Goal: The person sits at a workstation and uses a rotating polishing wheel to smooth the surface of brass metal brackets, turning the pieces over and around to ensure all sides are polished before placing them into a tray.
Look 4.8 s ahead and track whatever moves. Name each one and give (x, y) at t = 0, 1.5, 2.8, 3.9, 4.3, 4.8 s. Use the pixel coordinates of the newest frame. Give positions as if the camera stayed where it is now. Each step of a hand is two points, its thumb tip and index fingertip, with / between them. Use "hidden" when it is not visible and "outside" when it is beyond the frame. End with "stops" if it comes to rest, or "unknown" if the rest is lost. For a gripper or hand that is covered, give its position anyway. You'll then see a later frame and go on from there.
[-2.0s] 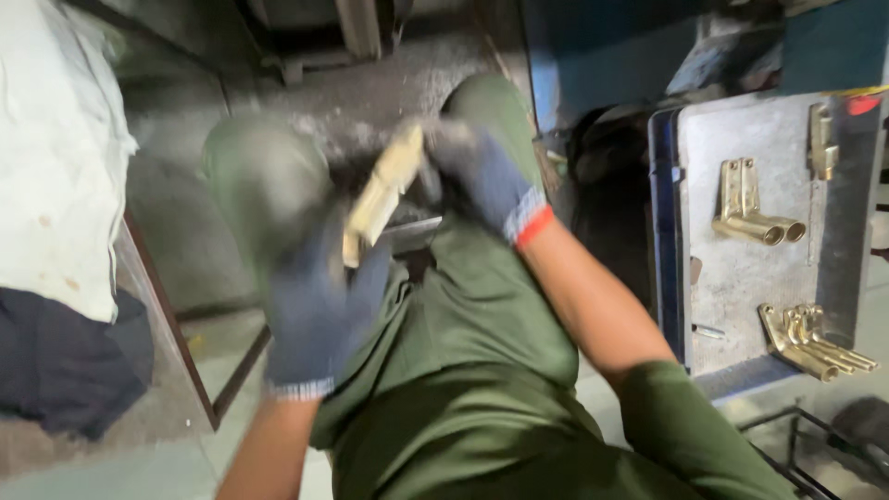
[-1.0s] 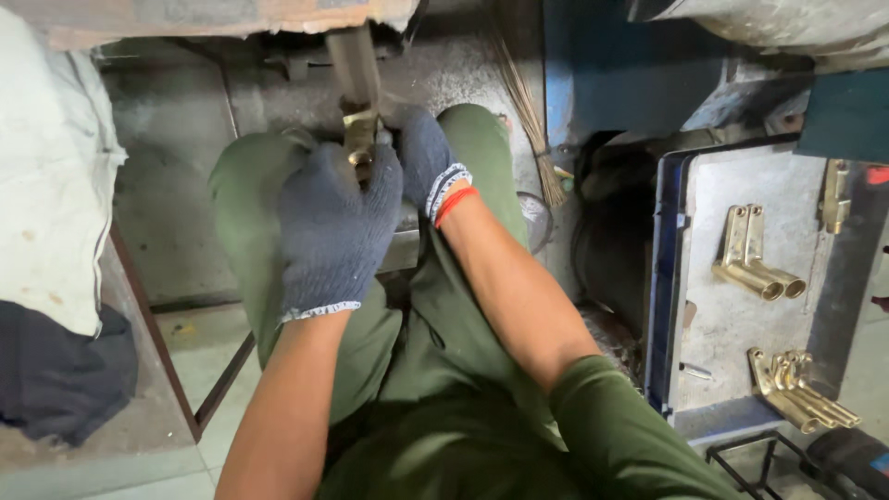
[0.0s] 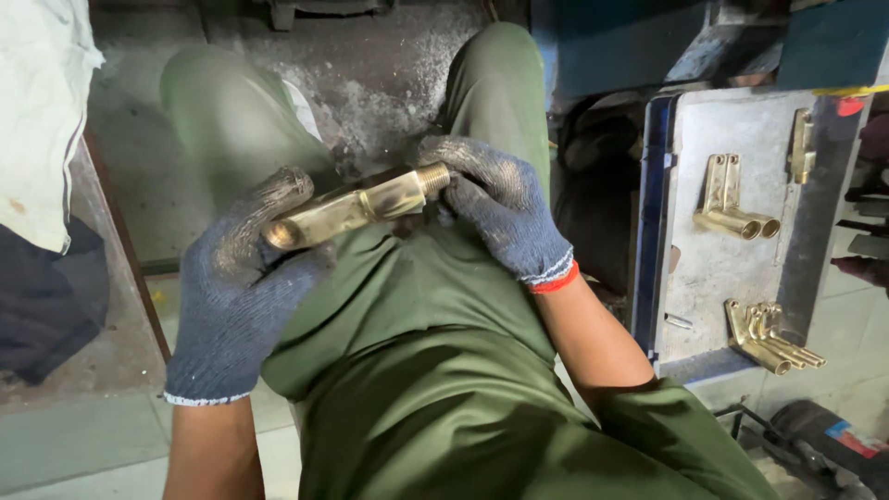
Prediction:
brass bracket with threaded end: (358, 207) (321, 97) (296, 51) (370, 47) (358, 10) (374, 140)
left hand: (330, 253)/(299, 187) (264, 120)/(260, 66) (244, 50)/(260, 59) (386, 44)/(385, 52) outside/(354, 17) (360, 189)/(342, 150)
right hand: (444, 179)/(423, 147) (412, 84)/(396, 88) (394, 45)/(381, 66) (390, 36)/(384, 51) (372, 46)/(366, 48) (436, 84)/(410, 82)

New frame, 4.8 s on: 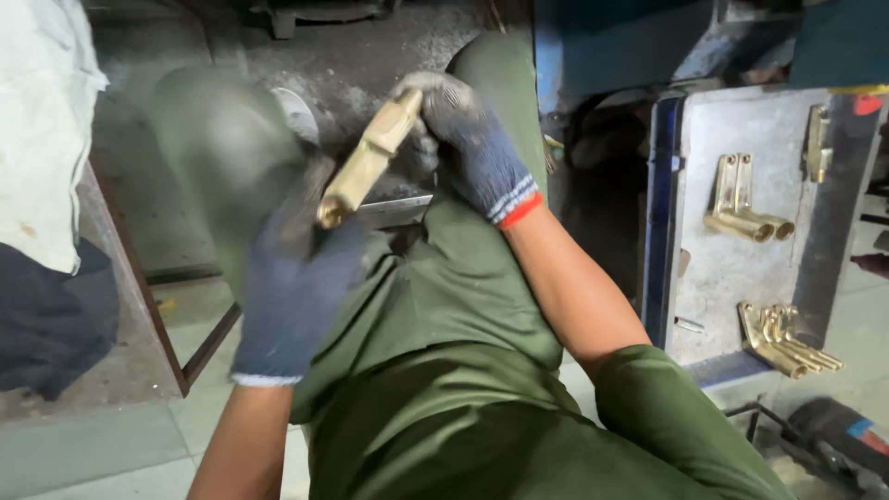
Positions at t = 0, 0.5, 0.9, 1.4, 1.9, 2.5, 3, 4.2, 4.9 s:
brass bracket with threaded end: (369, 157) (370, 37) (367, 39) (379, 190) (368, 97) (371, 22) (374, 218) (400, 243) (353, 24)
left hand: (355, 209)/(338, 169) (392, 30)/(353, 54) (392, 21)/(358, 56) (363, 249)/(340, 198) (371, 145)/(346, 125) (385, 7)/(356, 23) (343, 270)/(349, 234) (343, 290)/(323, 227) (289, 12)/(294, 28)
right hand: (432, 98)/(406, 96) (374, 55)/(367, 43) (356, 74)/(352, 57) (438, 134)/(412, 124) (397, 40)/(378, 61) (371, 49)/(369, 48) (451, 161)/(424, 152) (483, 222)/(481, 187) (400, 43)/(397, 63)

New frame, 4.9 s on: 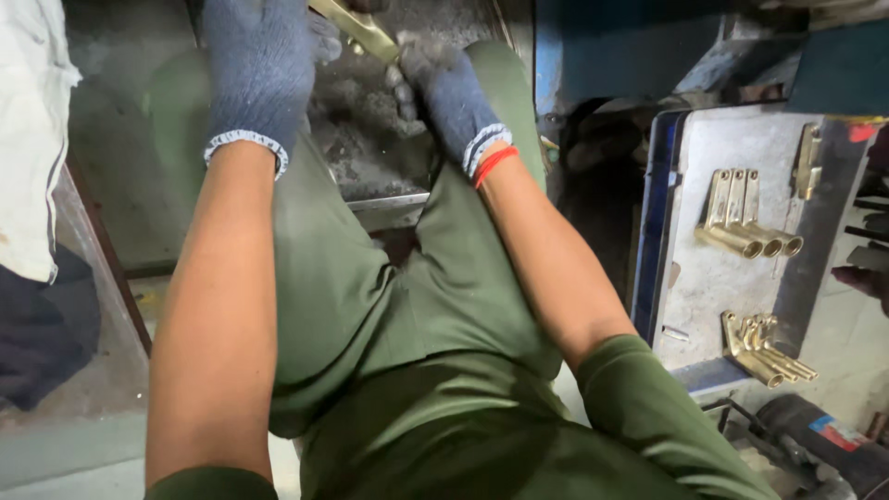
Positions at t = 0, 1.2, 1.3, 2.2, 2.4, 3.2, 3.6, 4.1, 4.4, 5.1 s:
brass bracket with threaded end: (353, 25) (373, 28) (371, 25) (389, 63) (384, 56) (373, 45) (399, 62) (397, 79) (372, 47) (389, 56)
left hand: (285, 10)/(290, 26) (311, 12)/(318, 37) (309, 3)/(310, 22) (364, 28)/(386, 42) (371, 27)/(386, 37) (348, 22)/(370, 29) (368, 32)/(396, 41) (366, 40)/(388, 51) (367, 24)/(376, 39) (369, 11)/(388, 13)
right hand: (402, 47)/(398, 68) (434, 4)/(439, 36) (431, 0)/(434, 31) (387, 122)/(421, 136) (375, 99)/(409, 116) (369, 83)/(402, 100) (396, 116)/(430, 138) (397, 117)/(428, 131) (368, 86)/(396, 106) (370, 65)/(404, 90)

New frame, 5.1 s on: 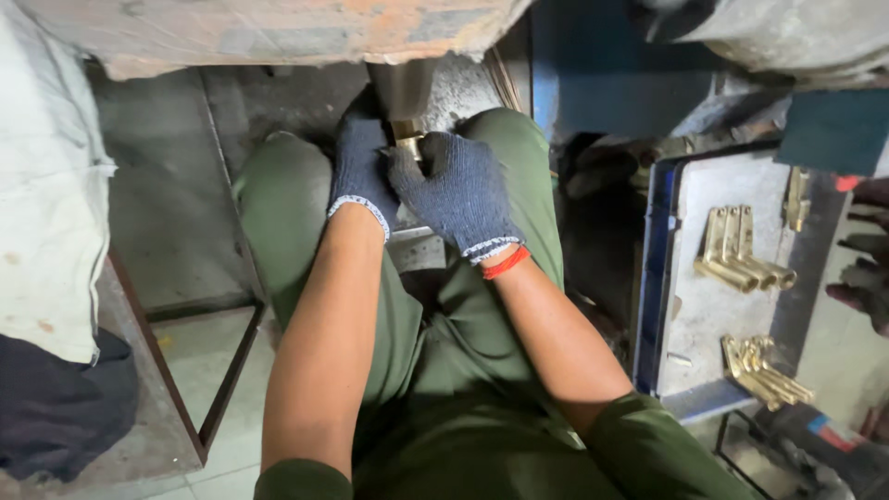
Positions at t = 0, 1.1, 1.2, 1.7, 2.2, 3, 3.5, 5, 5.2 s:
brass bracket with threaded end: (404, 135) (393, 321) (394, 330) (431, 333) (402, 127) (391, 135) (425, 309) (402, 140) (403, 131)
left hand: (383, 89)/(401, 90) (325, 297)/(362, 241) (325, 302)/(364, 242) (376, 293)/(401, 243) (391, 101)/(398, 110) (355, 83)/(382, 83) (358, 301)/(366, 239) (382, 111)/(402, 120) (382, 105)/(405, 107)
right hand: (391, 153)/(421, 168) (421, 402)/(450, 390) (416, 410)/(447, 400) (442, 411)/(476, 407) (395, 171)/(427, 177) (380, 154)/(407, 158) (451, 355)/(470, 327) (402, 160)/(408, 214) (406, 149)/(410, 203)

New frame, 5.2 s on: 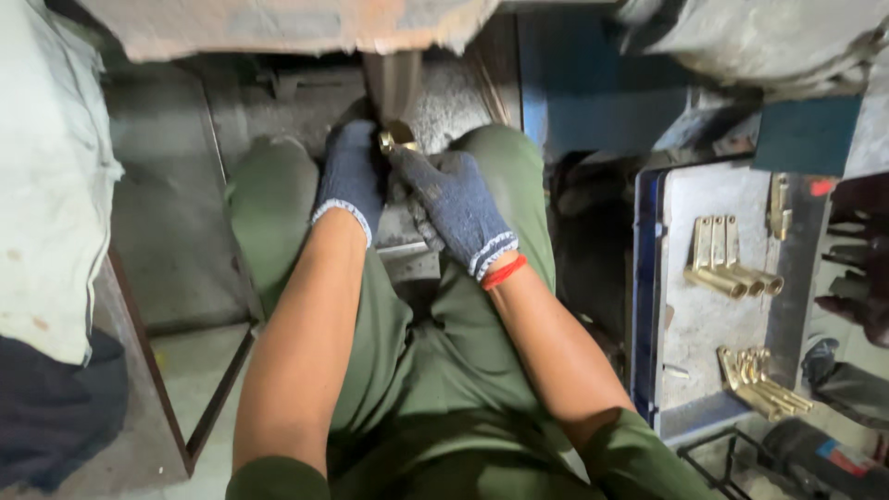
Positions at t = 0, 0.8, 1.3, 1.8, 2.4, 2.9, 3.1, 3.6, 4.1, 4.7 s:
brass bracket with threaded end: (396, 136) (431, 302) (454, 304) (437, 257) (396, 139) (402, 141) (390, 131) (421, 299) (441, 283) (394, 143)
left hand: (377, 114)/(398, 117) (364, 274)/(371, 248) (393, 305)/(404, 276) (400, 200)/(422, 198) (386, 113)/(397, 113) (376, 99)/(397, 102) (369, 94)/(387, 103) (371, 246)/(396, 230) (390, 256)/(407, 235) (377, 137)/(386, 137)
right hand: (399, 150)/(402, 202) (466, 336)/(479, 308) (481, 347)/(475, 323) (467, 319)/(441, 333) (416, 152)/(407, 184) (406, 150)/(401, 176) (398, 134)/(394, 159) (458, 364)/(434, 365) (464, 357)/(450, 364) (393, 175)/(416, 197)

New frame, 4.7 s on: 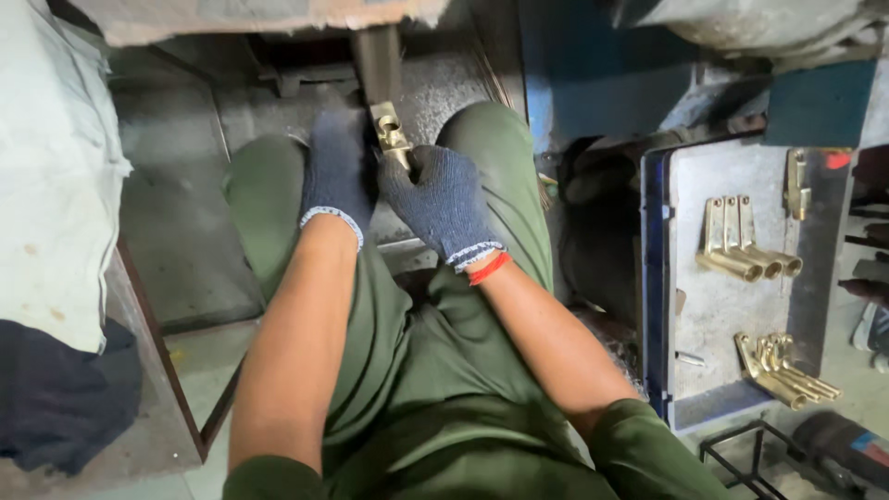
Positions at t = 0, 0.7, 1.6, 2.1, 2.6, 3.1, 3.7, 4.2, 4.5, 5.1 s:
brass bracket with threaded end: (389, 131) (381, 136) (410, 167) (380, 134) (368, 125) (430, 279) (386, 114) (371, 107) (393, 160) (375, 115)
left hand: (373, 126)/(382, 127) (350, 100)/(376, 108) (364, 148)/(351, 108) (370, 119)/(387, 131) (306, 86)/(354, 95) (330, 292)/(351, 272) (315, 115)/(327, 131) (311, 98)/(316, 113) (316, 165)/(332, 185) (302, 106)/(316, 120)
right hand: (387, 161)/(412, 183) (378, 163)/(405, 171) (405, 224)/(439, 232) (377, 162)/(406, 176) (363, 153)/(388, 161) (495, 298)/(489, 263) (447, 105)/(444, 107) (426, 93)/(425, 104) (465, 156)/(458, 140) (434, 103)/(432, 108)

